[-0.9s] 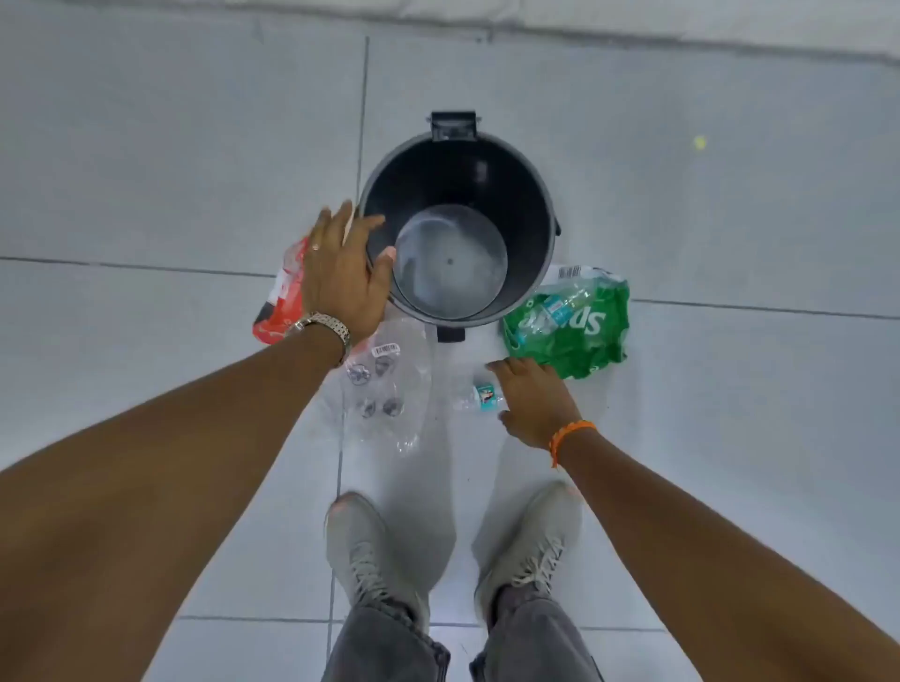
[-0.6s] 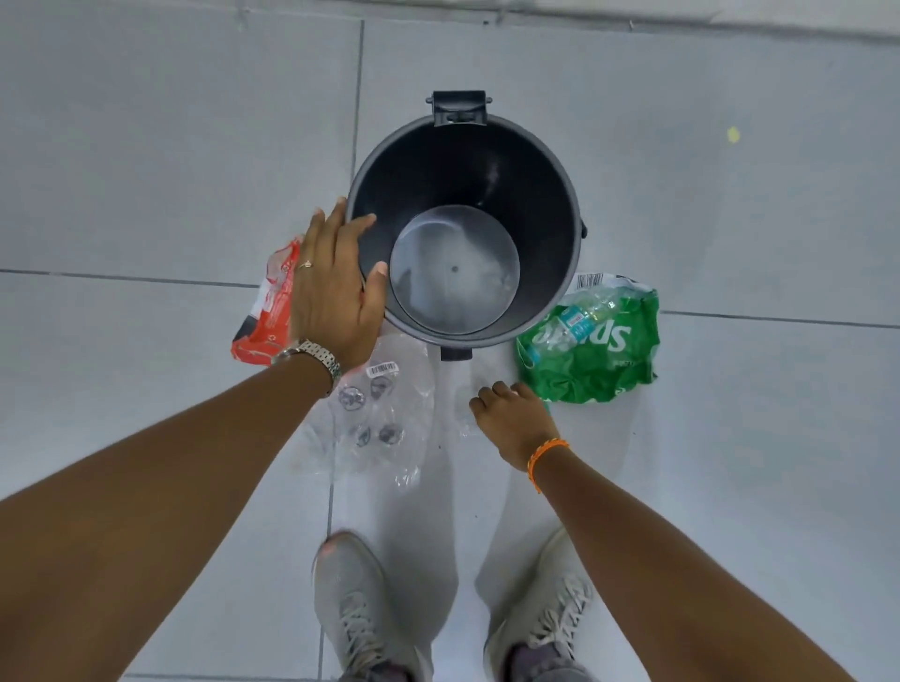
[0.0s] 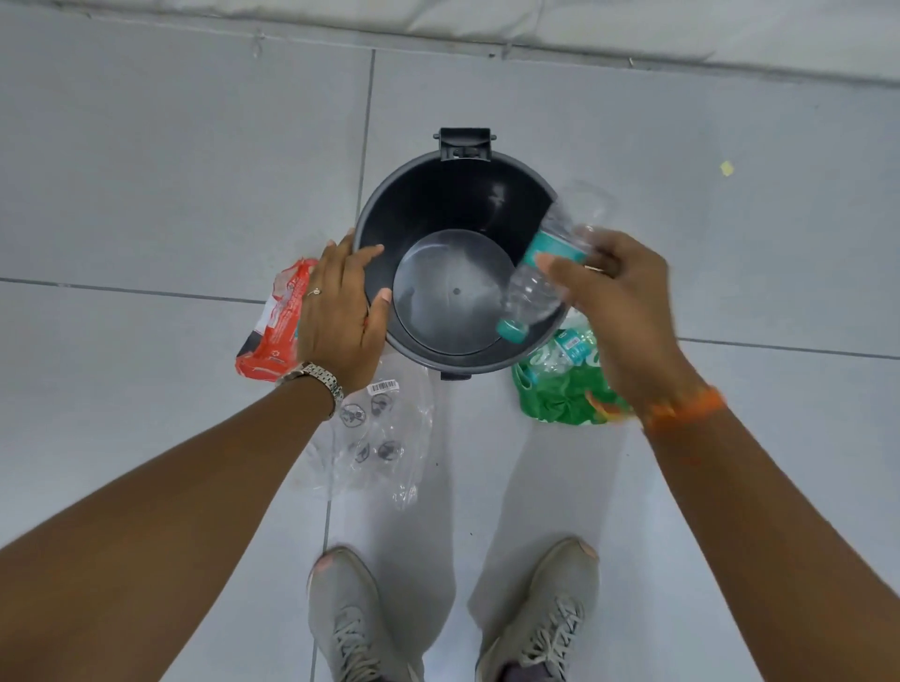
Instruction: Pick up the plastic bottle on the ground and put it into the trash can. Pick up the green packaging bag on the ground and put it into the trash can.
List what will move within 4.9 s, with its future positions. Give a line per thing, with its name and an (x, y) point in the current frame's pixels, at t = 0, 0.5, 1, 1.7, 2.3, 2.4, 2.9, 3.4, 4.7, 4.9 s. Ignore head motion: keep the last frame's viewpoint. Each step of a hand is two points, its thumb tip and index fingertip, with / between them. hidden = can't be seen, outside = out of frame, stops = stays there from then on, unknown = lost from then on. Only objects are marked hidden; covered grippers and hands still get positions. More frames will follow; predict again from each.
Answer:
small clear bottle with teal label: (553, 262) (505, 337) (505, 337) (505, 337) (505, 337) (505, 337) (505, 337) (505, 337) hidden hidden
small clear bottle with teal label: (568, 349) (568, 349) (553, 373) (569, 354) (491, 242) (484, 260) (439, 306) (439, 306) hidden hidden
green Sprite packaging bag: (571, 385) (571, 385) (571, 385) (571, 385) (571, 385) (571, 385) (564, 381) (643, 363) (488, 318) (488, 318)
left hand: (381, 287)/(374, 251) (383, 285)/(377, 251) (378, 285)/(373, 245) (379, 288)/(374, 244) (378, 289)/(374, 245) (378, 290)/(374, 246) (379, 289)/(375, 245) (383, 289)/(377, 246) (308, 320)/(263, 283) (314, 410)/(248, 406)
right hand: (535, 264)/(562, 239) (608, 246)/(610, 227) (565, 365)/(551, 345) (580, 382)/(594, 345) (474, 242)/(508, 233) (505, 235)/(533, 215) (581, 421)/(591, 405) (678, 417)/(671, 405) (572, 209)/(600, 189) (558, 254)/(570, 226)

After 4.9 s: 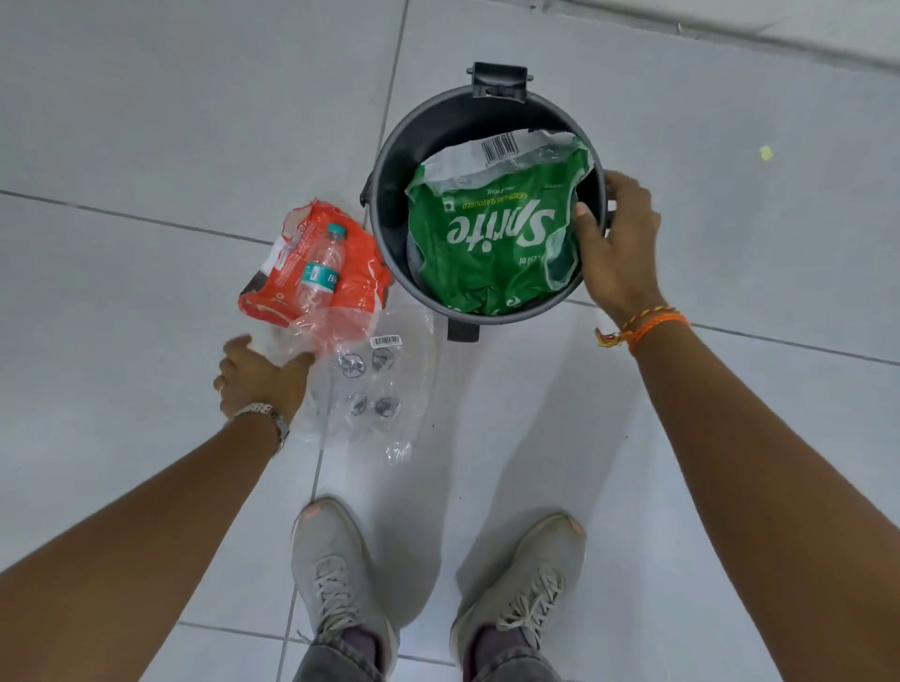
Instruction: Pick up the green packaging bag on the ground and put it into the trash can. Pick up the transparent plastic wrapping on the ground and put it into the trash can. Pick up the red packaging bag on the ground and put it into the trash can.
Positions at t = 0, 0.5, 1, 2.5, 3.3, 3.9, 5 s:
transparent plastic wrapping: (361, 384) (365, 393) (473, 169) (467, 228) (467, 228) (467, 228) hidden
small clear bottle with teal label: (321, 271) (321, 271) hidden (312, 271) (499, 135) (499, 135) hidden
red Coca-Cola packaging bag: (323, 276) (323, 276) (323, 276) (323, 276) (323, 276) (233, 261) (477, 186)
left hand: (314, 355)/(247, 344) (292, 397)/(286, 395) (374, 222)/(341, 153) (344, 300)/(320, 293) (292, 277)/(294, 267) (267, 290)/(229, 277) (447, 254)/(419, 154)
right hand: (584, 209)/(600, 182) (598, 215)/(590, 195) (598, 219)/(589, 204) (609, 214)/(592, 199) (610, 214)/(591, 200) (609, 214)/(589, 204) (501, 198)/(525, 87)

